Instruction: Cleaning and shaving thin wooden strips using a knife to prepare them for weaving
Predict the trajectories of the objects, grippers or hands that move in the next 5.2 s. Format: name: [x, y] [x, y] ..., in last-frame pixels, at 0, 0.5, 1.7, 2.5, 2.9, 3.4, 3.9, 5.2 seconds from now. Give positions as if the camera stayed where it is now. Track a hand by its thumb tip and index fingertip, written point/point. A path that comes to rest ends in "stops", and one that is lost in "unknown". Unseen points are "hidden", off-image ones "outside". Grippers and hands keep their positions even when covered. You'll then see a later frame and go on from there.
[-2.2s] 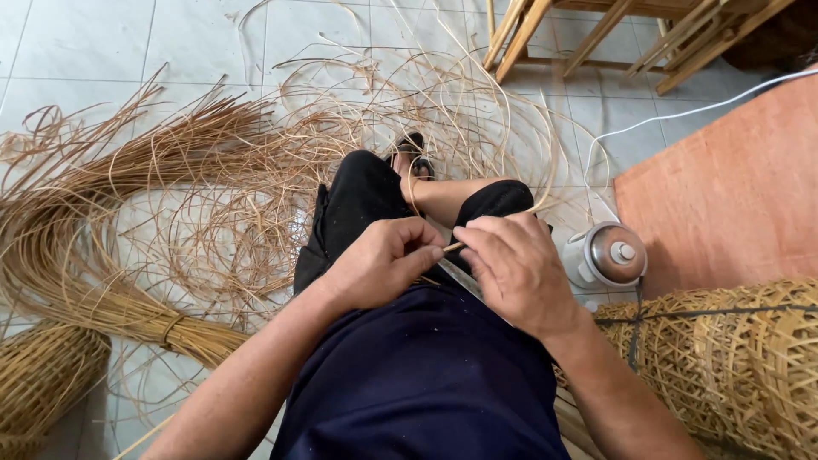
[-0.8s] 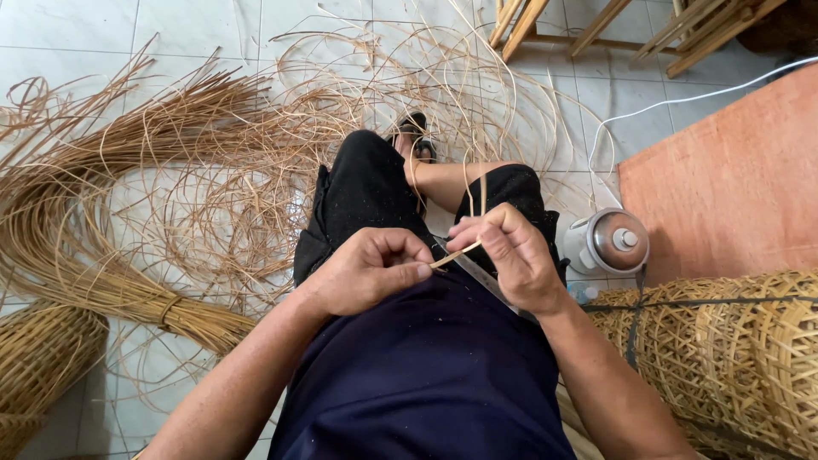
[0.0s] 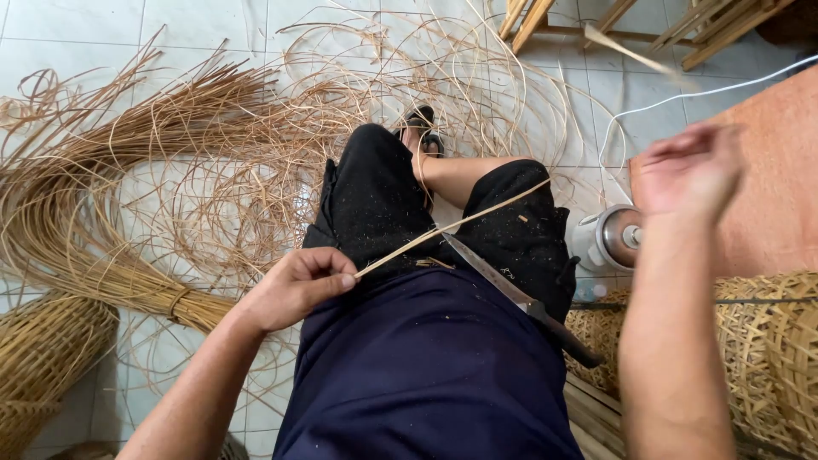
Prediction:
long thin pale wooden strip: [371, 268] [422, 267] [334, 225] [328, 239] [332, 253] [325, 216] [322, 238] [438, 208]
left hand: [352, 283]/[355, 287] [408, 278]/[407, 278] [451, 223]/[460, 208] [451, 224]/[454, 254] [432, 206]/[447, 233] [447, 190]/[442, 201] [469, 223]/[465, 221] [429, 217]/[431, 224]
right hand: [740, 132]/[715, 129] [442, 254]/[431, 254] [501, 235]/[479, 236] [474, 250]/[453, 251] [493, 250]/[472, 250] [502, 248]/[501, 208] [496, 221]/[489, 221] [527, 325]/[533, 295]

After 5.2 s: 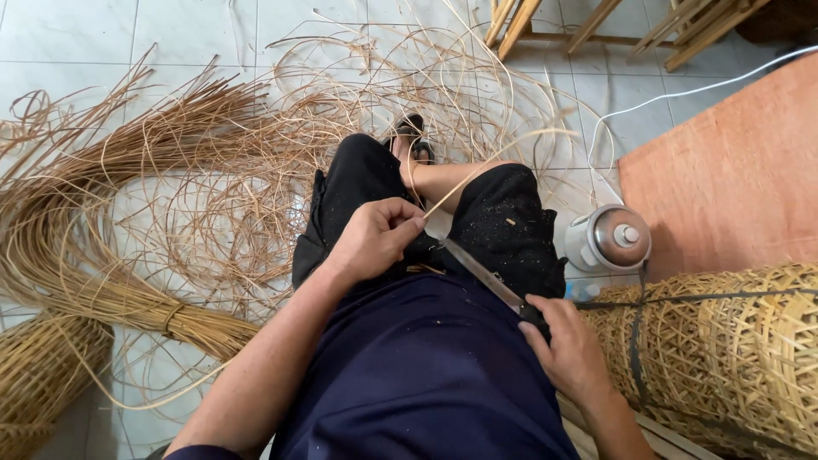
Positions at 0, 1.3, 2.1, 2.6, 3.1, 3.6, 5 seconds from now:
long thin pale wooden strip: [427, 215] [451, 233] [408, 200] [453, 250] [458, 263] [461, 260] [411, 279]
knife with black handle: [514, 302] [477, 279] [492, 295] [504, 302] stops
left hand: [418, 224]/[421, 231] [439, 241]/[439, 249] [399, 217]/[404, 221] [436, 261]/[447, 255] [444, 271]/[454, 269] [448, 268]/[464, 265] [395, 285]/[407, 285]
right hand: [523, 328]/[528, 297] [483, 294]/[477, 274] [509, 324]/[505, 303] [465, 247]/[458, 221] [466, 255]/[469, 249] [465, 267]/[478, 243] [517, 214]/[502, 230]

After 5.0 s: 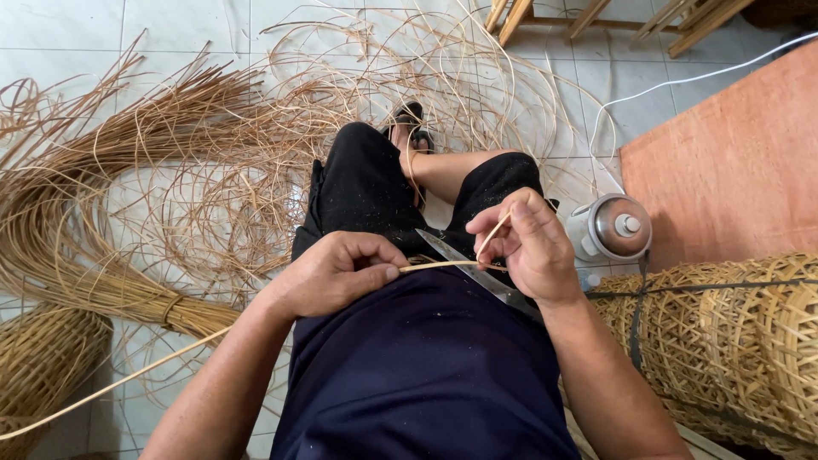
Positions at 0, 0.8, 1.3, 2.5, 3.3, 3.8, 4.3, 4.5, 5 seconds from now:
long thin pale wooden strip: [409, 268] [301, 284] [406, 262] [255, 292] [253, 270] [305, 215] [314, 226] [308, 239] [307, 269]
left hand: [393, 275]/[405, 275] [427, 263]/[425, 264] [392, 274]/[393, 273] [376, 257]/[376, 254] [415, 259]/[418, 269] [435, 239]/[433, 231] [445, 269]/[433, 241] [441, 255]/[436, 248] [411, 223]/[424, 242]
right hand: [518, 203]/[502, 220] [453, 254]/[443, 251] [491, 214]/[479, 225] [521, 180]/[519, 145] [462, 261]/[443, 278] [472, 257]/[454, 266] [448, 258]/[438, 272] [447, 258]/[434, 270] [462, 251]/[442, 257]

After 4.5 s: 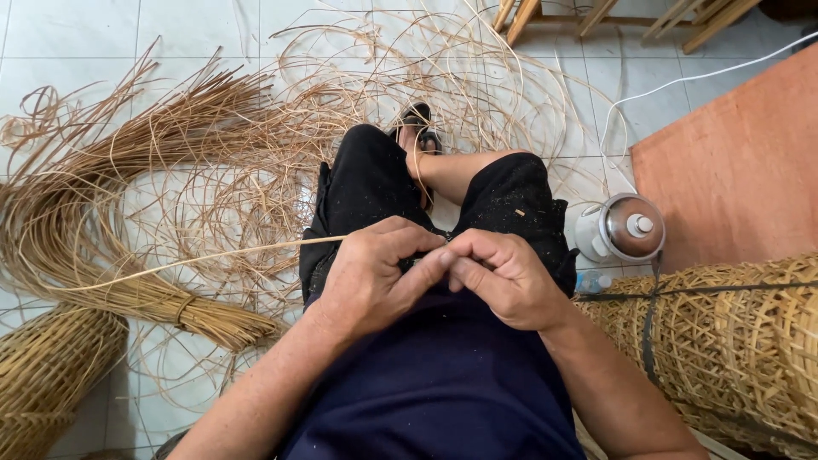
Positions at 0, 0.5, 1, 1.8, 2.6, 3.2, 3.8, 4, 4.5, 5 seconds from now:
long thin pale wooden strip: [313, 240] [313, 271] [318, 252] [275, 259] [381, 194] [331, 234] [345, 245] [354, 245] [336, 263] [410, 259]
left hand: [447, 257]/[442, 249] [417, 224]/[430, 244] [463, 247]/[446, 243] [393, 184]/[398, 209] [535, 213]/[515, 208] [447, 236]/[448, 234] [460, 259]/[447, 257] [473, 261]/[456, 265] [453, 264]/[435, 281] [390, 260]/[377, 278]
right hand: [454, 259]/[440, 272] [470, 252]/[449, 258] [476, 249]/[453, 259] [491, 239]/[470, 251] [516, 222]/[512, 240] [503, 232]/[499, 246] [481, 255]/[472, 248] [478, 255]/[474, 259] [466, 262]/[460, 266] [500, 248]/[488, 253]

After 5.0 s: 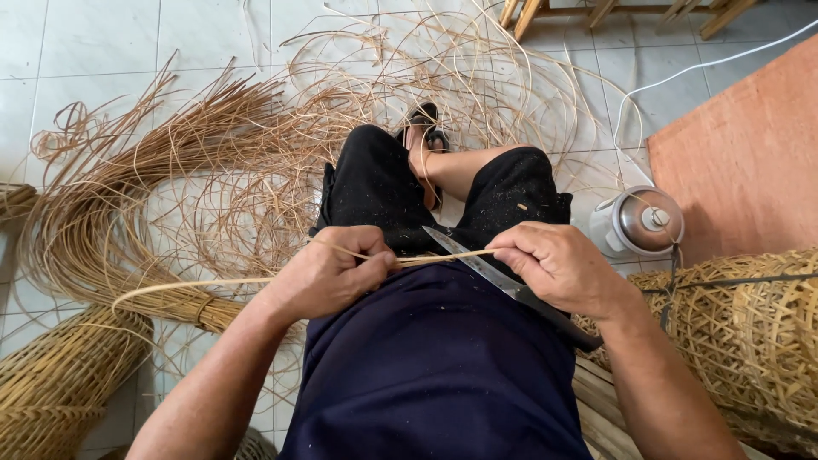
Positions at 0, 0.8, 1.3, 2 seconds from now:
long thin pale wooden strip: [409, 261] [477, 237] [473, 235] [454, 233]
left hand: [389, 262]/[377, 281] [484, 235]/[469, 246] [460, 220]/[454, 236] [446, 199]/[436, 206]
right hand: [500, 247]/[488, 253] [490, 247]/[479, 243] [496, 241]/[481, 246] [483, 242]/[470, 234]

